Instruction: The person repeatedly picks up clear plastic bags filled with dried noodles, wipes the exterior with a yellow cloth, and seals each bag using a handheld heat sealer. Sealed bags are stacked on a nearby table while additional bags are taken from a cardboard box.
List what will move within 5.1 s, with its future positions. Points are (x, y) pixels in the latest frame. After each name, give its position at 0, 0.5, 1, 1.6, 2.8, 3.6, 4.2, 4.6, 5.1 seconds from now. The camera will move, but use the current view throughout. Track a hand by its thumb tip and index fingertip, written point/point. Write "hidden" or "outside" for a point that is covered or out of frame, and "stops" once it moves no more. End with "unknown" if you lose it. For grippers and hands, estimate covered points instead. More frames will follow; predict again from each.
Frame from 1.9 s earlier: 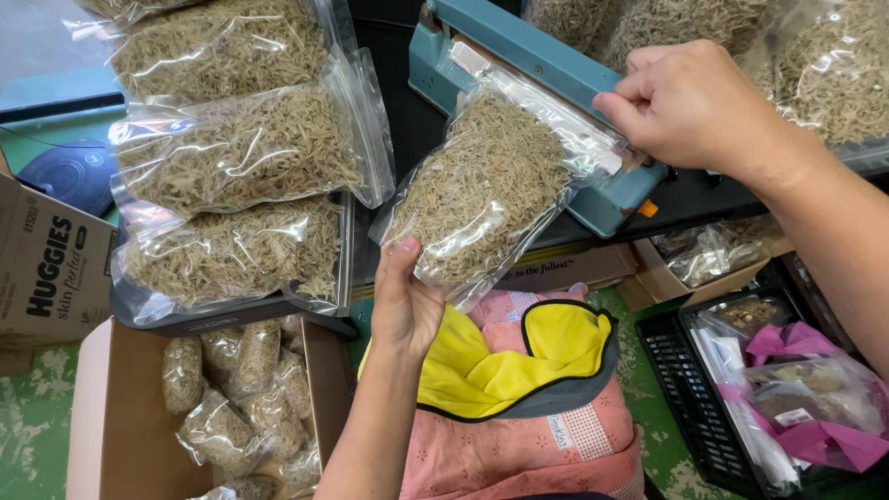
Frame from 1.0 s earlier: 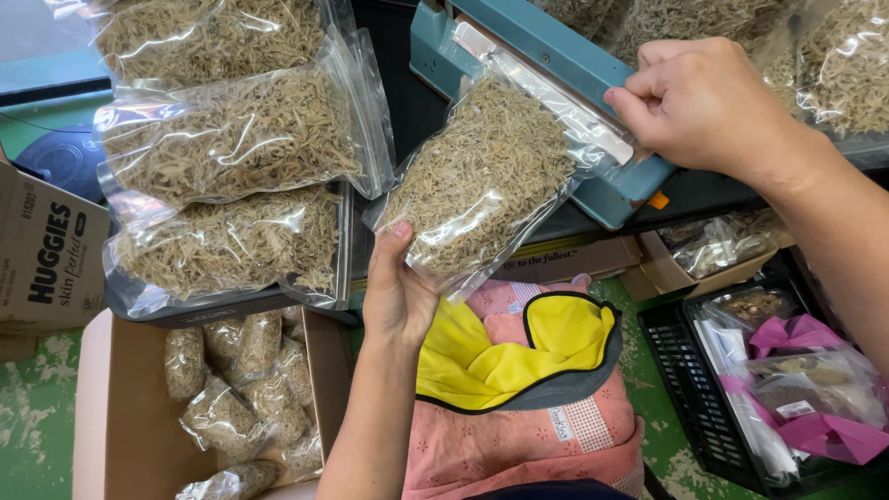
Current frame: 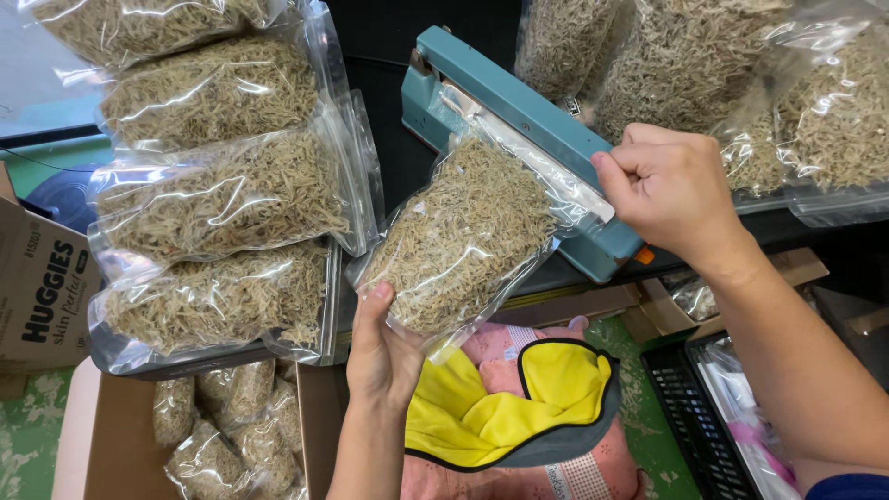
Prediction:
clear bag of dried noodles: (461, 236) (458, 235) (453, 243) (807, 302) hidden hidden hidden hidden hidden
clear bag of dried noodles: (226, 197) (226, 197) (226, 197) (226, 197) (226, 197) (318, 488) outside outside (386, 466)
teal heat sealer: (517, 146) (528, 154) (552, 200) (600, 415) stops
left hand: (385, 288)/(393, 254) (382, 286)/(391, 252) (372, 305)/(391, 265) (634, 312)/(661, 269) (502, 322)/(487, 267) (111, 472)/(98, 407) (337, 445)/(343, 437) (358, 417)/(345, 427) (350, 391)/(341, 399)
right hand: (600, 157)/(615, 177) (609, 156)/(616, 173) (607, 134)/(617, 136) outside (489, 289)/(472, 284) (435, 318)/(438, 321) (382, 475)/(374, 454) (368, 470)/(372, 450) (452, 467)/(450, 435)

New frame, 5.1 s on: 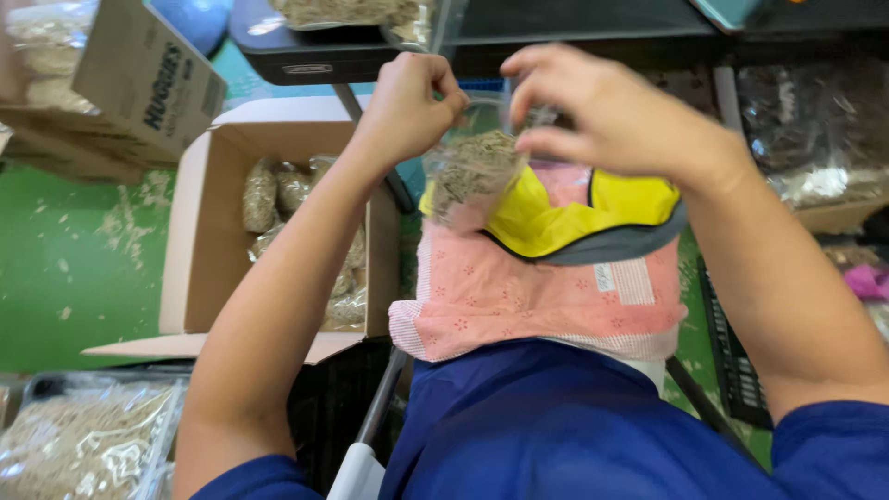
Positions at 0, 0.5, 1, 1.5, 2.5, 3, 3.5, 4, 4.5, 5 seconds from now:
clear bag of dried noodles: (472, 167) (526, 147) (510, 109) (477, 169) (468, 148) (512, 168) (479, 201) (481, 193) (475, 178) (489, 186)
yellow and grey cloth: (576, 215) (565, 212) (502, 193) (514, 180) (522, 191) (507, 231) (518, 183) (522, 188) (525, 193) (542, 208)
left hand: (454, 98)/(444, 106) (505, 87)/(494, 100) (479, 92)/(475, 100) (479, 131)/(478, 117) (440, 94)/(438, 99) (543, 102)/(538, 106) (493, 117)/(502, 110) (498, 156)/(501, 145) (454, 139)/(454, 135) (433, 147)/(435, 145)
right hand: (540, 142)/(544, 118) (709, 158)/(710, 162) (487, 167)/(506, 144) (501, 112)/(499, 79) (516, 143)/(504, 94) (504, 224)/(491, 204) (506, 122)/(509, 93) (511, 137)/(490, 98) (510, 153)/(496, 106) (559, 184)/(525, 138)

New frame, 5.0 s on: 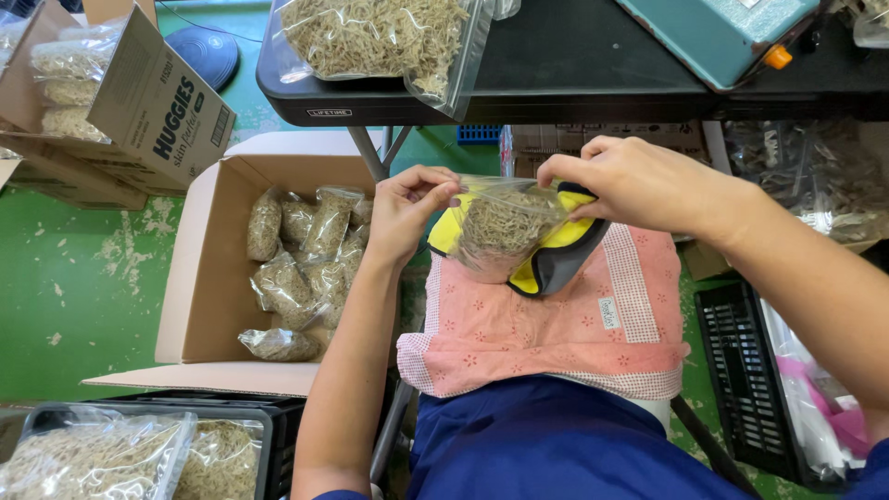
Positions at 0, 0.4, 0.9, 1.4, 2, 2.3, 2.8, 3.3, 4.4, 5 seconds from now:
clear bag of dried noodles: (503, 222) (506, 220) (465, 247) (468, 278) (477, 256) (469, 254) (470, 248) (468, 271) stops
yellow and grey cloth: (553, 243) (582, 222) (569, 232) stops
left hand: (451, 186)/(452, 183) (456, 187)/(457, 184) (520, 272)/(529, 259) (499, 296)/(505, 245) (491, 312)/(508, 247) (493, 316)/(507, 255) (479, 278)/(498, 244) (493, 300)/(500, 243) (494, 307)/(501, 242) (496, 307)/(500, 241)
right hand: (573, 223)/(541, 180) (636, 199)/(626, 139) (542, 216)/(518, 231) (512, 251)/(496, 247) (427, 278)/(436, 262) (432, 279)/(438, 257) (425, 273)/(431, 257) (534, 274)/(529, 269) (511, 251)/(516, 255) (479, 218)/(488, 217)

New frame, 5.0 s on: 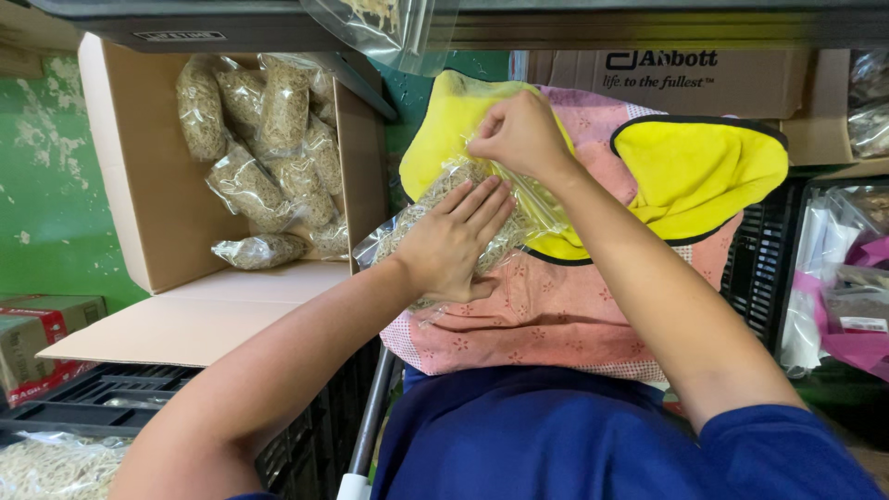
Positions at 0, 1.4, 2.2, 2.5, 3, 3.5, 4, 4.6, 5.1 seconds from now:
clear bag of dried noodles: (456, 222) outside outside outside outside outside outside outside (841, 20)
left hand: (492, 285)/(505, 195) outside outside outside outside outside outside outside (614, 92)/outside

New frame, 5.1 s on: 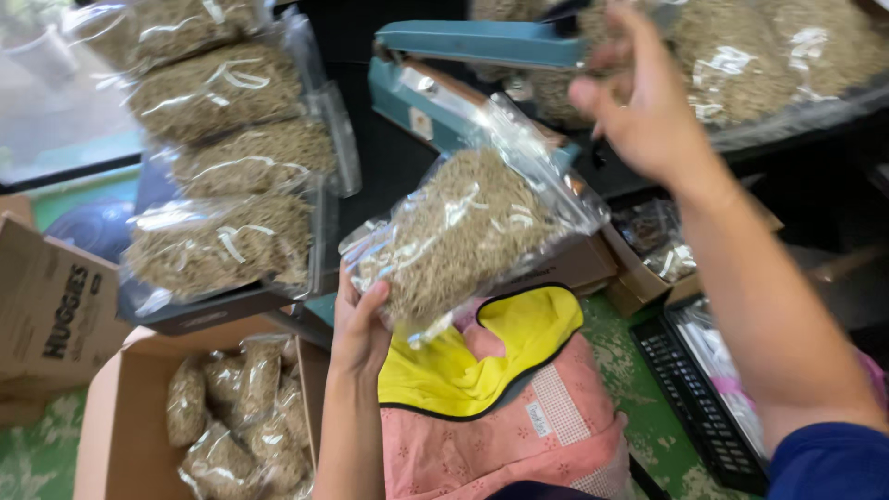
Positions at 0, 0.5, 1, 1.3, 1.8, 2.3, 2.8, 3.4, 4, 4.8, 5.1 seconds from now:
clear bag of dried noodles: (465, 233) outside outside outside outside hidden hidden hidden hidden hidden hidden
clear bag of dried noodles: (219, 246) (219, 246) (219, 246) (219, 246) (219, 246) (219, 246) (219, 246) (320, 436) (369, 428) (399, 379) (431, 350)
yellow and grey cloth: (475, 357) (475, 357) (475, 357) (475, 357) (475, 357) (475, 357) (475, 357) (475, 357) (475, 357) (475, 357) (488, 333)
left hand: (389, 282)/(374, 237) (617, 252)/(626, 220) (583, 264)/(591, 247) (572, 269)/(581, 257) (616, 226)/(617, 188) (537, 187)/(534, 158) (234, 271)/(186, 254) (312, 388)/(233, 325) (356, 381)/(358, 372) (361, 317)/(354, 323) (396, 307)/(391, 310)
right hand: (588, 107)/(607, 48) outside outside outside (843, 8)/outside (611, 164)/(515, 142) (333, 221)/(349, 211) (334, 366)/(339, 351) (368, 397)/(366, 385) (464, 363)/(458, 336) (581, 270)/(600, 271)

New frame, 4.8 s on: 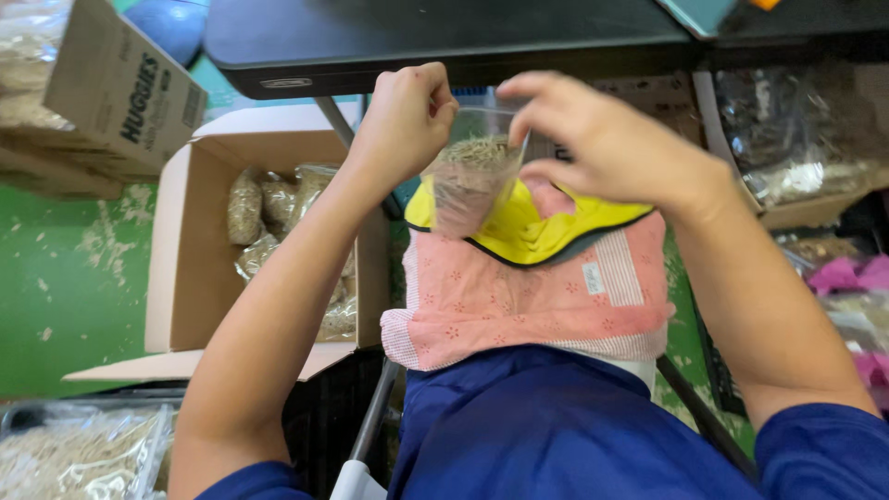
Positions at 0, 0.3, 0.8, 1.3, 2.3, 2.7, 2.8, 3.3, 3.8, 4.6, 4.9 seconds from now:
clear bag of dried noodles: (469, 174) (514, 137) (486, 159) (455, 181) (470, 183) (452, 199) (453, 204) (440, 194) (447, 179) (456, 167) (451, 180)
yellow and grey cloth: (528, 222) (538, 208) (544, 166) (480, 188) (482, 235) (495, 201) (500, 184) (491, 190) (498, 207) (555, 218) (555, 218)
left hand: (442, 106)/(434, 112) (487, 92)/(480, 94) (468, 101)/(456, 109) (438, 126)/(441, 121) (497, 111)/(496, 111) (475, 107)/(484, 104) (454, 133)/(460, 119) (434, 146)/(433, 143) (392, 144)/(395, 145) (445, 189)/(431, 133) (455, 169)/(453, 146)
right hand: (542, 167)/(544, 138) (665, 154)/(683, 163) (591, 145)/(590, 120) (450, 133)/(453, 102) (467, 245)/(458, 222) (469, 160)/(473, 134) (473, 129)/(483, 96) (450, 144)/(449, 102) (516, 166)/(497, 138) (503, 184)/(482, 120) (484, 164)/(484, 148)

